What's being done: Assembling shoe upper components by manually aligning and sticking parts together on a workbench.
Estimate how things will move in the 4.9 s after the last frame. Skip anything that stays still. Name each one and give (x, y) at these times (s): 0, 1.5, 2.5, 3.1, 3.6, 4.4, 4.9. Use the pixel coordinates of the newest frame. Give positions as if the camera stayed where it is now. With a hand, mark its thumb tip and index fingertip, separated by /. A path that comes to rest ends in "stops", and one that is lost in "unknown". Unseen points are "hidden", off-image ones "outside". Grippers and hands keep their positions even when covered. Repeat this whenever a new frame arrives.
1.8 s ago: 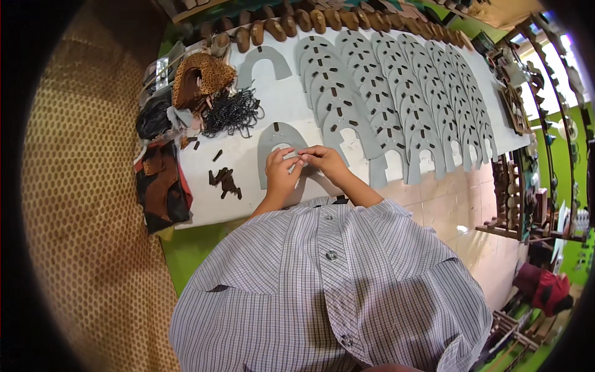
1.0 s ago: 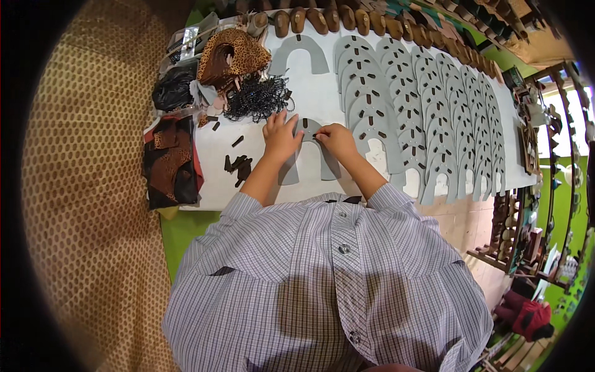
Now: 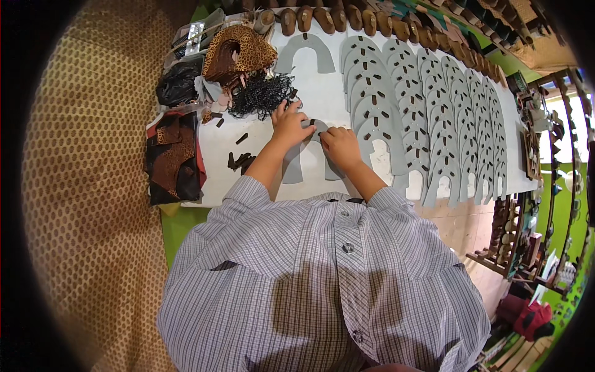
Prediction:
right hand: (324, 141)/(325, 140) (322, 141)/(322, 138) (318, 147)/(320, 138) (323, 143)/(321, 135) (322, 140)/(322, 136) (320, 144)/(323, 140) (324, 155)/(327, 147)

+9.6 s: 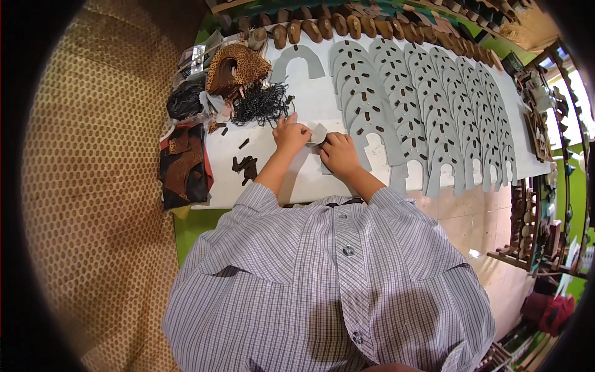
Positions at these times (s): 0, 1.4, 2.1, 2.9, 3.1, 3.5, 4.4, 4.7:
grey U-shaped shoe upper: (317, 134) (303, 131) (309, 128) (309, 127) (304, 131) stops
left hand: (308, 132)/(307, 133) (291, 129)/(281, 142) (301, 137)/(300, 128) (311, 140)/(310, 130) (303, 138)/(295, 127) (282, 150)/(274, 148) unknown
right hand: (322, 151)/(323, 146) (320, 150)/(319, 135) (322, 149)/(319, 135) stops

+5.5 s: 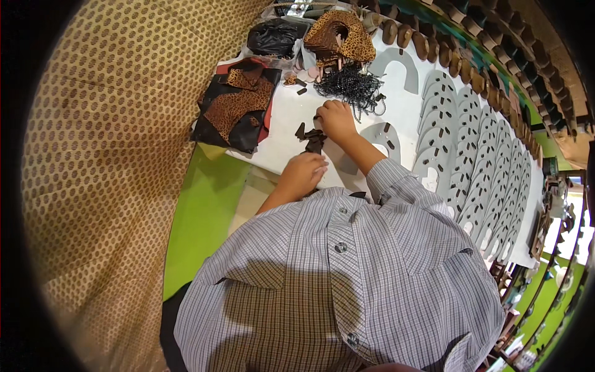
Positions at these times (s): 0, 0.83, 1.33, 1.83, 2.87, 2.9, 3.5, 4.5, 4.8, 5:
small dark brown tab: (390, 145) hidden hidden hidden (383, 150) (381, 151) hidden hidden (383, 154) (382, 154)
small dark brown tab: (316, 117) (369, 139) (371, 137) (373, 136) (367, 140) stops
left hand: (324, 170)/(325, 165) (361, 144)/(357, 141) (364, 141)/(363, 140) (366, 142)/(365, 140) (366, 156)/(368, 143) (366, 157)/(366, 144) (364, 156)/(363, 146) (365, 157)/(365, 135) (364, 157)/(365, 141) (364, 157)/(367, 141)
right hand: (322, 119)/(320, 117) (386, 140)/(390, 132) (380, 136)/(387, 123) (376, 141)/(381, 137) (380, 132)/(382, 142) (378, 133)/(380, 142) (376, 140)/(377, 140) stops

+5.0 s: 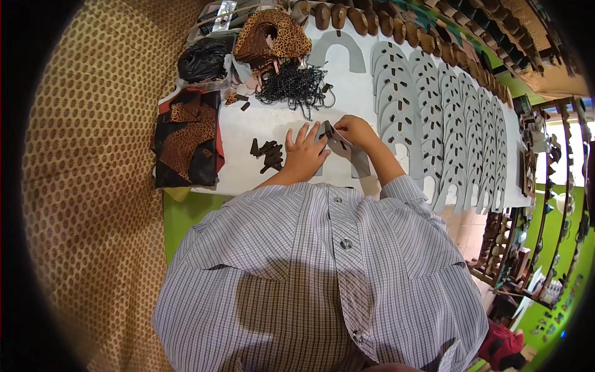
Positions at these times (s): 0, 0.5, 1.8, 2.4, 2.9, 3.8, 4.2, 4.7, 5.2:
left hand: (328, 152)/(326, 136) (327, 138)/(323, 133) (325, 144)/(330, 133) (325, 151)/(327, 137) stops
right hand: (337, 132)/(335, 129) (339, 124)/(344, 120) (332, 128)/(338, 132) (332, 127)/(336, 126) (335, 130)/(334, 127) (334, 126)/(334, 125) (336, 126)/(335, 124) (339, 124)/(337, 122) (351, 107)/(353, 108)

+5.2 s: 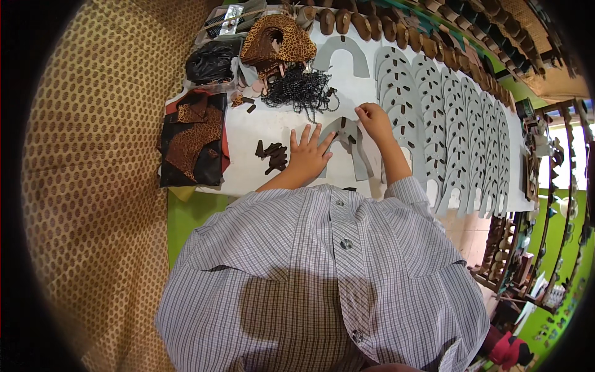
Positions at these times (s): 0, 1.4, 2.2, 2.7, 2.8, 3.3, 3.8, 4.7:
left hand: (330, 155)/(332, 133) (343, 136)/(339, 127) (340, 153)/(345, 141) (339, 151)/(346, 139) (340, 151)/(346, 139) (340, 144)/(343, 134) (339, 143)/(344, 134) (330, 139)/(328, 136)
right hand: (355, 110)/(357, 111) (354, 124)/(349, 126) (356, 131)/(351, 131) (355, 129)/(348, 125) (355, 128)/(348, 124) (348, 139)/(355, 138) (355, 136)/(358, 135) (350, 148)/(351, 136)

